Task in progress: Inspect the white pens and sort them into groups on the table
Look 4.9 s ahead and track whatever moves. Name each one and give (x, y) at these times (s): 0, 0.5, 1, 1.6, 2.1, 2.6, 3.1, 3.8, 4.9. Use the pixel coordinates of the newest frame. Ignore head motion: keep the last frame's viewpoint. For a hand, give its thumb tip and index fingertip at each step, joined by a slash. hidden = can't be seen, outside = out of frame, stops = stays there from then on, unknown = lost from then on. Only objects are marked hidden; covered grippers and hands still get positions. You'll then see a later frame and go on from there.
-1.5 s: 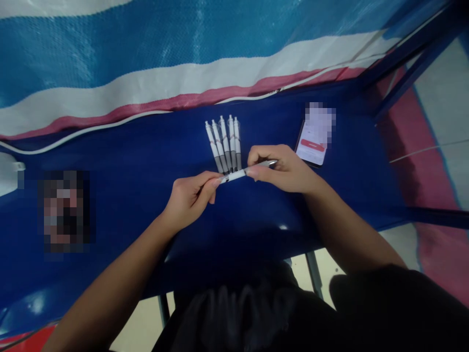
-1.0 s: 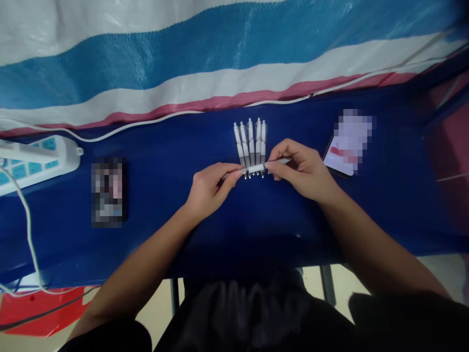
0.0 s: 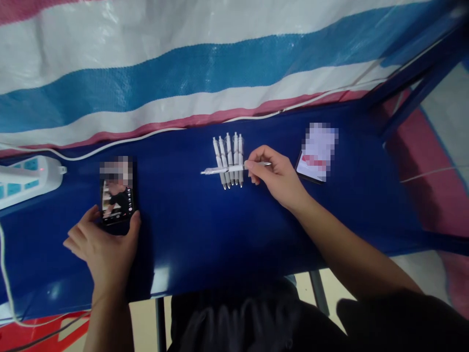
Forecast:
white pen with grey grip: (234, 168) (238, 165) (239, 162) (245, 161) (235, 159) (239, 157) (247, 152) (251, 148) (240, 162)
right hand: (238, 163)/(250, 167) (240, 158)/(252, 162) (244, 155)/(255, 160) (245, 153)/(257, 155) (246, 159)/(250, 154) (251, 154)/(261, 151) (266, 145)/(275, 128) (277, 129)/(282, 117) (256, 145)/(263, 164)

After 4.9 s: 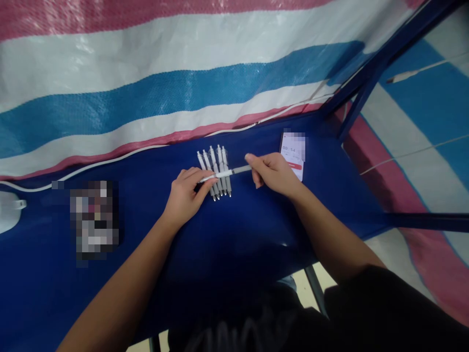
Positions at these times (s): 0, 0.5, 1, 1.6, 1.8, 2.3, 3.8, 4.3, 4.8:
white pen with grey grip: (227, 173) (227, 169) (227, 173) (236, 185) (235, 184) (235, 160) (237, 161) stops
left hand: (215, 178)/(217, 177) (216, 176)/(216, 175) (216, 178)/(217, 176) (227, 175)/(224, 165) (230, 172)/(224, 154) (209, 167)/(212, 162) (224, 181)/(227, 169) (232, 187)/(233, 173) (237, 195)/(233, 170)
right hand: (240, 156)/(249, 173) (238, 169)/(241, 161) (234, 170)/(242, 173) (232, 190)/(236, 197) (228, 190)/(228, 183) (228, 157)/(222, 130) (228, 156)/(229, 130) (228, 156)/(233, 125) (229, 153)/(233, 127)

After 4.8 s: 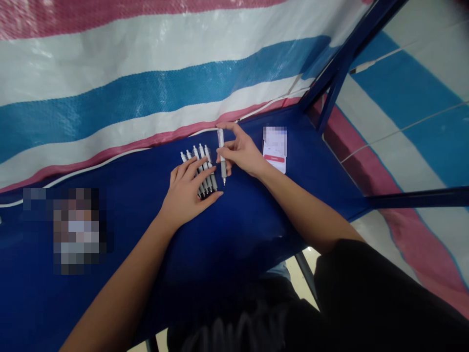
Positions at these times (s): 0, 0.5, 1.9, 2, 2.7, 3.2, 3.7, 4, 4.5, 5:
white pen with grey grip: (222, 156) (223, 157) (222, 158) (223, 161) (224, 159) (225, 153) (239, 156) (247, 143) (229, 158) (225, 156)
white pen with grey grip: (211, 168) (211, 168) (211, 168) (211, 168) (211, 168) (211, 168) (214, 166) (211, 152) (166, 176) (179, 173)
left hand: (223, 193)/(218, 169) (223, 192)/(217, 169) (223, 192)/(218, 169) (223, 192)/(218, 169) (221, 190)/(219, 175) (216, 184)/(216, 172) (220, 150)/(211, 157) (211, 135)/(205, 146) (161, 152)/(168, 166) (176, 156)/(177, 168)
right hand: (210, 152)/(213, 126) (214, 153)/(215, 121) (213, 160)/(210, 134) (213, 161)/(212, 135) (213, 156)/(214, 131) (215, 151)/(216, 122) (217, 150)/(217, 126) (221, 138)/(226, 109) (217, 154)/(213, 128) (220, 158)/(219, 139)

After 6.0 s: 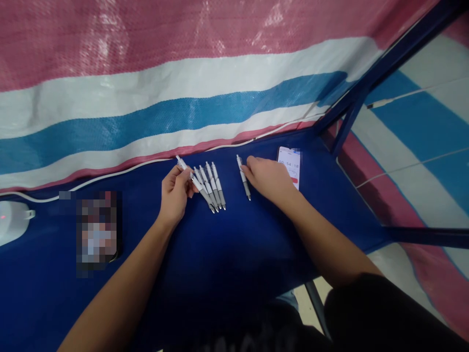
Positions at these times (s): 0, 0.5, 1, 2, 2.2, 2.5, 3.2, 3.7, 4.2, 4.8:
white pen with grey grip: (195, 183) (212, 178) (209, 173) (208, 169) (212, 170) (222, 167) (230, 165) (231, 165) (225, 170) (222, 174)
left hand: (192, 166)/(191, 175) (204, 169)/(203, 166) (198, 161)/(195, 167) (198, 163)/(194, 169) (199, 166)/(194, 169) (211, 174)/(203, 175) (215, 180)/(212, 177) (214, 180)/(212, 177) (214, 180)/(212, 176) (213, 178)/(209, 174)
right hand: (240, 169)/(245, 175) (216, 182)/(233, 198) (224, 177)/(230, 177) (233, 157)/(238, 166) (229, 164)/(238, 166) (235, 160)/(245, 156) (259, 139)/(263, 135) (261, 140)/(267, 134) (239, 155)/(244, 159) (237, 162)/(241, 165)

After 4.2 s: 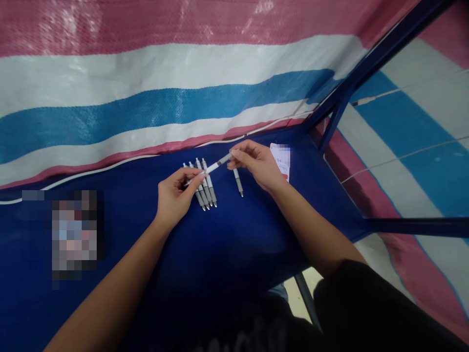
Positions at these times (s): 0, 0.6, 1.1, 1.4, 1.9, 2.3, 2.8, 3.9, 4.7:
white pen with grey grip: (215, 166) (212, 169) (211, 173) (215, 176) (230, 196) (228, 176) (228, 172) (227, 173) (231, 171)
left hand: (204, 176)/(201, 173) (202, 174)/(198, 170) (205, 176)/(198, 172) (207, 179)/(201, 176) (222, 194)/(216, 186) (194, 168)/(188, 166) (198, 174)/(198, 173) (200, 176)/(202, 176) (201, 180)/(199, 172)
right hand: (229, 150)/(234, 155) (226, 158)/(231, 161) (222, 162)/(239, 174) (221, 168)/(233, 173) (232, 202)/(235, 206) (222, 183)/(211, 152) (222, 181)/(219, 141) (216, 178)/(218, 141) (218, 177)/(221, 140)

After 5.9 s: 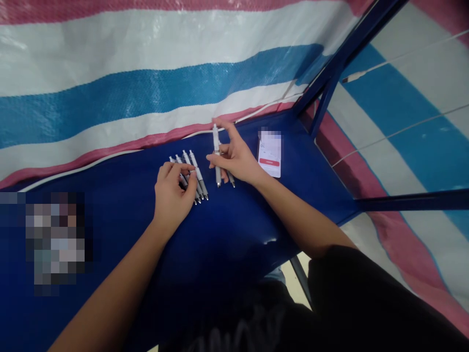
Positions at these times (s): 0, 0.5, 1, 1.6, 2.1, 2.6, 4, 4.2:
white pen with grey grip: (217, 155) (217, 167) (217, 161) (220, 160) (221, 159) (218, 160) (221, 156) (220, 157)
white pen with grey grip: (193, 174) (193, 174) (193, 174) (193, 174) (193, 174) (191, 178) (189, 159) (189, 162)
left hand: (193, 173)/(195, 170) (194, 174)/(197, 173) (194, 173)/(196, 174) (206, 180)/(196, 181) (209, 180)/(199, 176) (207, 176)/(199, 182) (193, 171)/(190, 163) (193, 171)/(179, 149)
right hand: (201, 159)/(213, 118) (202, 167)/(202, 132) (206, 162)/(204, 130) (207, 155)/(211, 126) (207, 154)/(210, 127) (203, 158)/(208, 128) (204, 156)/(212, 125) (203, 155)/(212, 126)

